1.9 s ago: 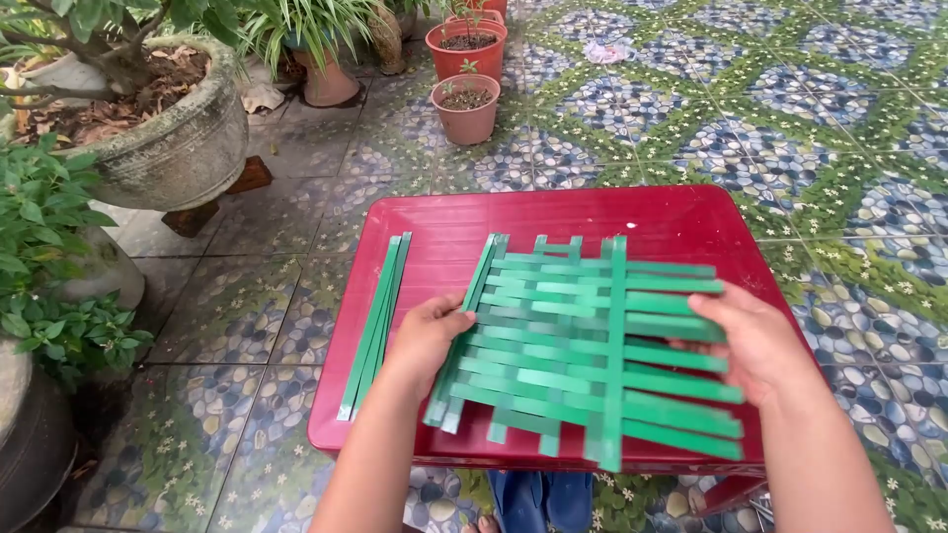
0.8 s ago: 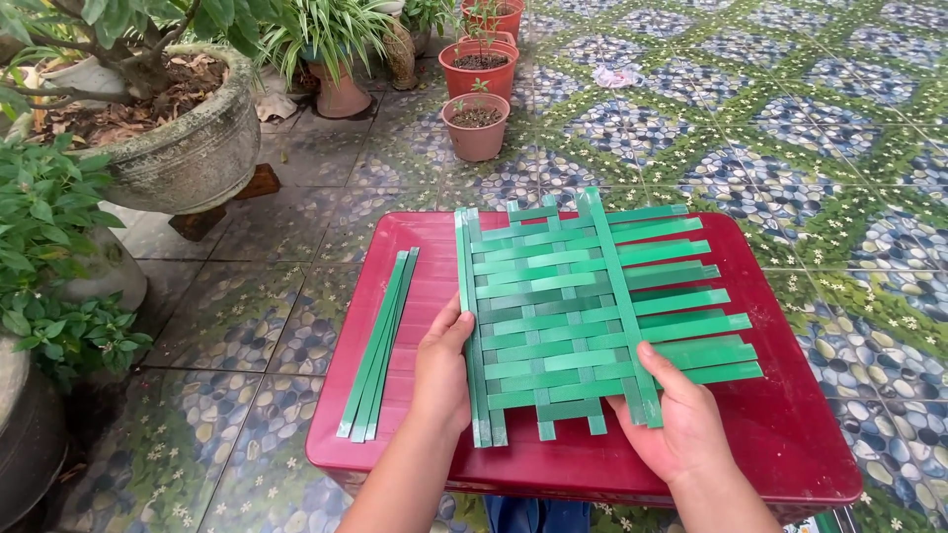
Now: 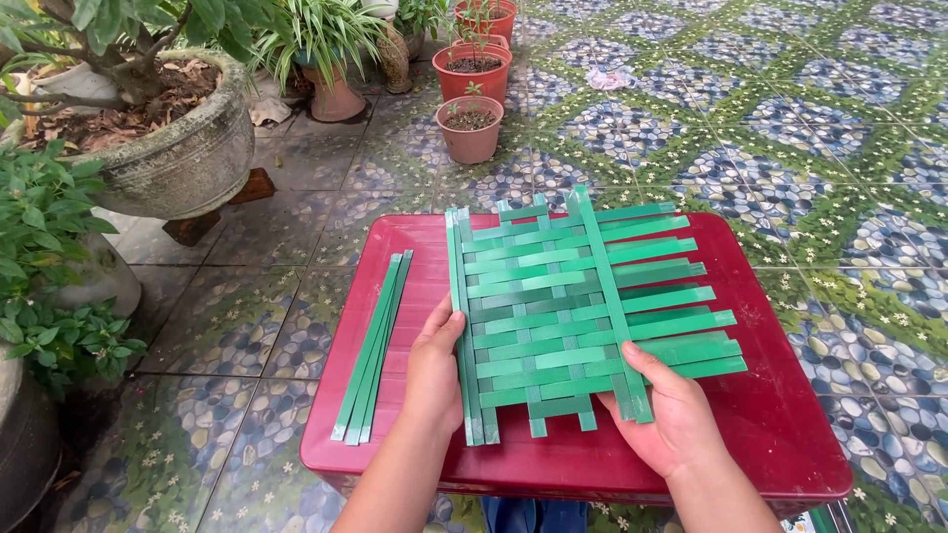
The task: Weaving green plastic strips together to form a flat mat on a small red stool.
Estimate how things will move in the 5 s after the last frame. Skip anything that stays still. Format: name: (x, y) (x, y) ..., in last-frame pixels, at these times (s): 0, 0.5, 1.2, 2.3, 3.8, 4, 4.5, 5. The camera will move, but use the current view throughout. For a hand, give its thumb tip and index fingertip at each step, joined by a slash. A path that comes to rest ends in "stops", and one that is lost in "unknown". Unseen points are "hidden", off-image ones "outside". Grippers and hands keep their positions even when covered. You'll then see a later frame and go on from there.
woven green plastic mat: (570, 314) (556, 324) (545, 334) stops
green plastic strip: hidden hidden hidden hidden (392, 313) (393, 306) (463, 285) (580, 346)
left hand: (460, 316)/(458, 291) (458, 316)/(463, 299) (471, 320)/(456, 297) (541, 363)/(523, 319) (379, 348)/(380, 324) (382, 336)/(377, 321) (461, 319)/(458, 309) (587, 386)/(574, 375)
right hand: (623, 347)/(616, 329) (622, 343)/(608, 343) (635, 369)/(618, 398) (556, 391)/(579, 337) (716, 326)/(707, 295) (711, 328)/(702, 296) (699, 333)/(683, 305) (592, 383)/(581, 379)

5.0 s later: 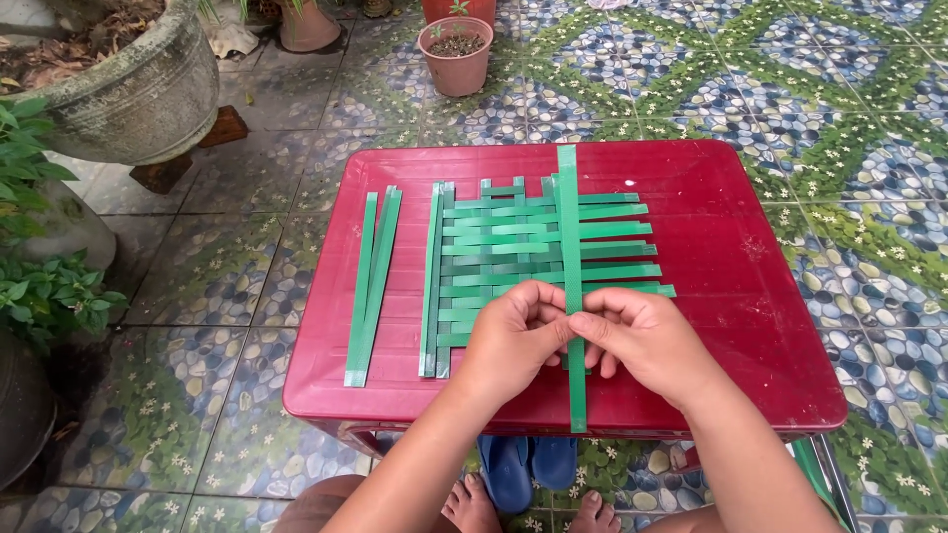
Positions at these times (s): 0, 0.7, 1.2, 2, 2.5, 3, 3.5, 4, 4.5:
woven green plastic mat: (533, 272) (533, 272) (533, 272) (533, 272) (533, 272) (536, 271) (540, 266) (544, 272) (538, 302)
green plastic strip: (572, 281) (643, 242) (703, 264) (676, 250) (621, 257) (694, 243) (705, 237) (648, 275) (559, 365)
left hand: (578, 323)/(565, 312) (514, 278)/(521, 273) (462, 277)/(431, 250) (542, 320)/(547, 297) (542, 323)/(543, 297) (448, 313)/(428, 282) (433, 291)/(433, 253) (442, 271)/(440, 240) (437, 278)/(433, 249)
right hand: (584, 320)/(572, 316) (646, 281)/(644, 274) (706, 282)/(698, 286) (697, 291)/(674, 286) (618, 316)/(622, 318) (674, 295)/(671, 288) (688, 283)/(676, 270) (672, 304)/(656, 317) (593, 398)/(628, 433)

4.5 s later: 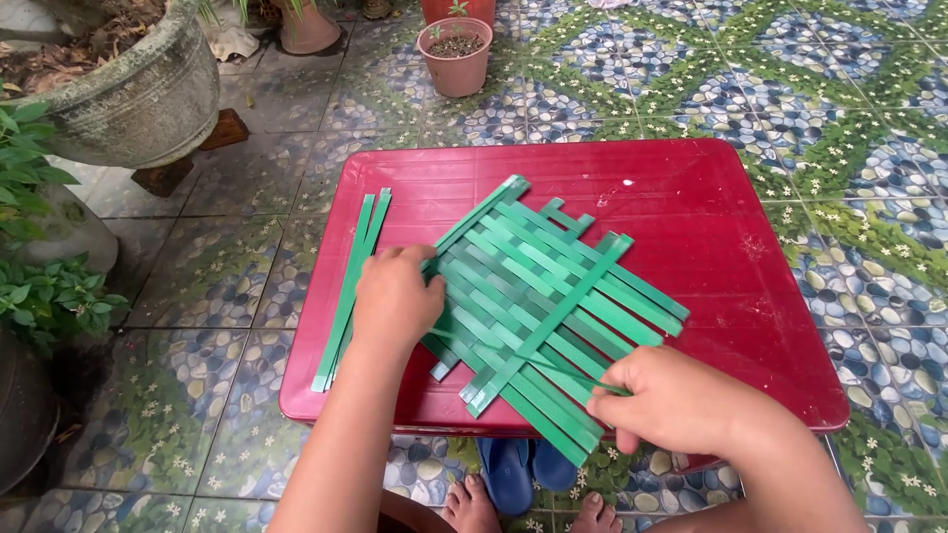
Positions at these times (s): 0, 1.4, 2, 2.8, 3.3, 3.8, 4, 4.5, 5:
woven green plastic mat: (536, 303) (538, 279) (534, 280) stops
green plastic strip: (555, 367) (635, 258) (634, 274) (627, 281) (621, 299) (619, 304) (620, 303) (614, 284) (606, 294)
left hand: (434, 279)/(430, 250) (461, 265)/(454, 230) (450, 379)/(446, 306) (445, 386)/(443, 312) (450, 382)/(441, 350) (448, 402)/(442, 350) (456, 390)/(443, 346) (441, 333)/(431, 330) (401, 291)/(401, 289)
right hand: (589, 401)/(624, 437) (641, 313)/(646, 294) (631, 358)/(639, 291) (628, 373)/(638, 295) (629, 369)/(647, 341) (628, 368)/(648, 349) (628, 356)/(649, 350) (627, 317)/(647, 330) (631, 322)/(631, 326)

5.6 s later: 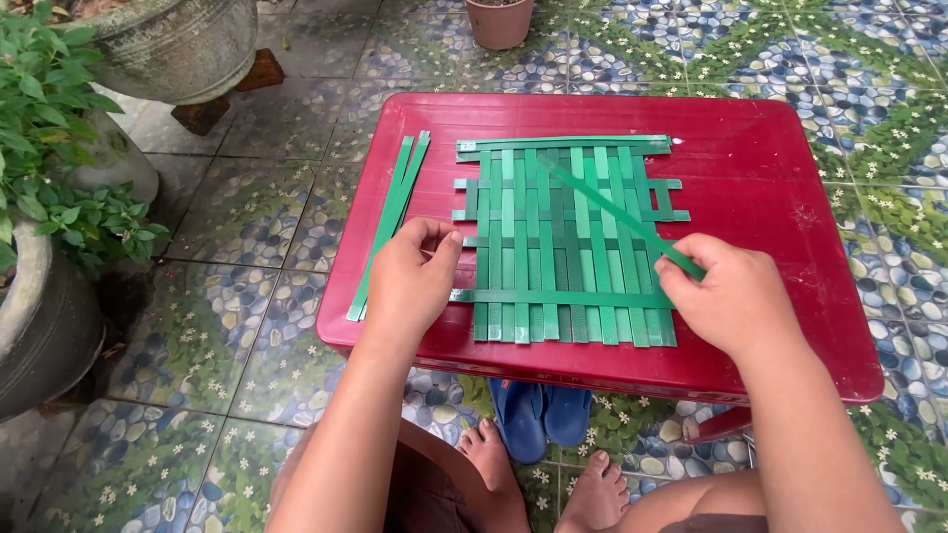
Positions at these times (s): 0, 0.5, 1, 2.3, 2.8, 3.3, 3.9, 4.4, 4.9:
woven green plastic mat: (566, 235) (566, 235) (566, 235) (541, 225) (530, 223) (524, 224) stops
green plastic strip: (649, 237) (655, 235) (662, 238) (640, 244) (626, 255) (650, 238) (674, 228) (732, 259) (755, 254)
left hand: (452, 237)/(457, 243) (465, 257)/(472, 253) (456, 263)/(462, 258) (571, 313)/(604, 301) (567, 316)/(571, 323) (566, 300)/(573, 310) (568, 307)/(572, 322) (565, 304)/(563, 317) (569, 302)/(572, 319)
right hand: (664, 263)/(669, 273) (675, 268)/(672, 280) (679, 264)/(681, 275) (641, 328)/(649, 318) (625, 320)/(633, 314) (688, 259)/(660, 288) (698, 272)/(676, 214) (745, 223)/(702, 258) (688, 241)/(666, 222)

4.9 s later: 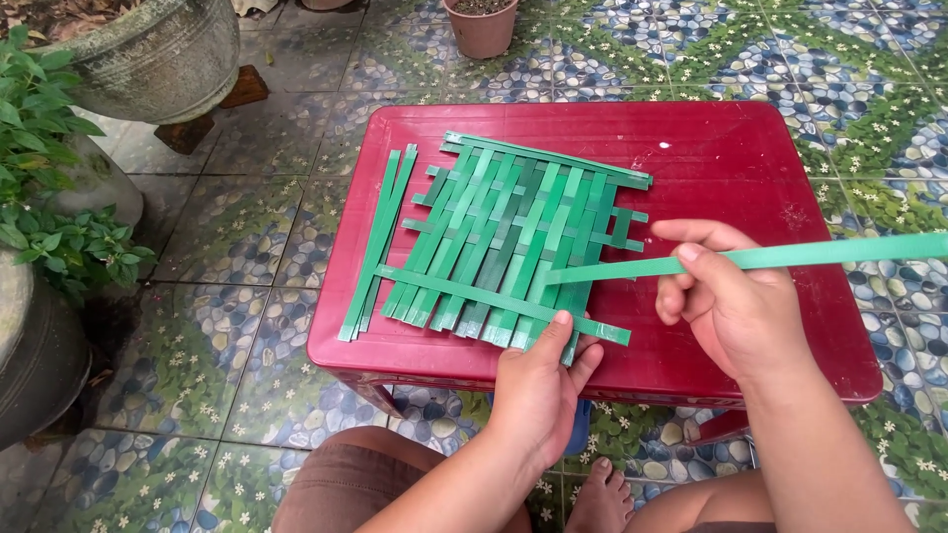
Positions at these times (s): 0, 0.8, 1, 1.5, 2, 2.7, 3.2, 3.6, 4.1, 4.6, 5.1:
green plastic strip: (748, 259) (763, 289) (765, 277) (765, 288) (748, 306) (727, 317) (715, 324) (717, 329) (704, 328) (701, 330) (695, 322)
left hand: (563, 313)/(567, 330) (574, 325)/(575, 334) (573, 324)/(578, 326) (574, 324)/(577, 336) (510, 304)/(547, 294) (525, 298)/(538, 288) (530, 297)/(545, 287) (529, 298)/(539, 288) (531, 299)/(545, 293) (531, 297)/(538, 292) (533, 300)/(547, 295)
right hand: (680, 248)/(657, 229) (623, 285)/(627, 289) (648, 280)/(620, 285) (644, 294)/(618, 302) (626, 293)/(626, 291) (619, 291)/(588, 280) (619, 298)/(584, 276) (616, 303)/(582, 273) (609, 297)/(576, 272) (604, 296)/(580, 272) (607, 290)/(574, 271)

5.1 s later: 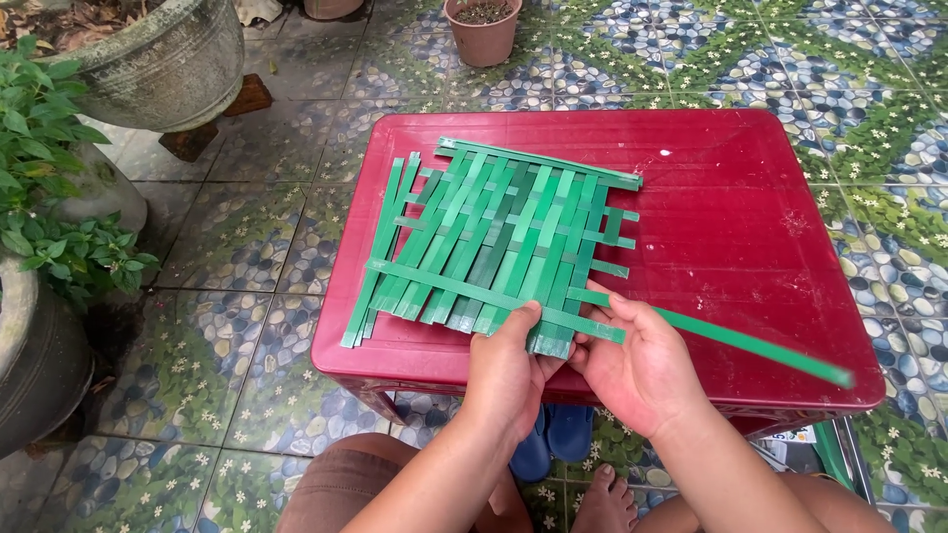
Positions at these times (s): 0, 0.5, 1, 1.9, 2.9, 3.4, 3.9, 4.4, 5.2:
green plastic strip: (696, 327) (695, 323) (692, 320) (694, 325) (706, 329) (714, 322) (713, 322) (700, 314) (696, 322)
left hand: (535, 305)/(549, 301) (526, 300)/(540, 302) (525, 301)/(533, 293) (534, 293)/(520, 302) (544, 294)/(526, 305) (549, 293)/(532, 301) (550, 294)/(531, 303) (520, 285)/(529, 294) (501, 276)/(528, 283)

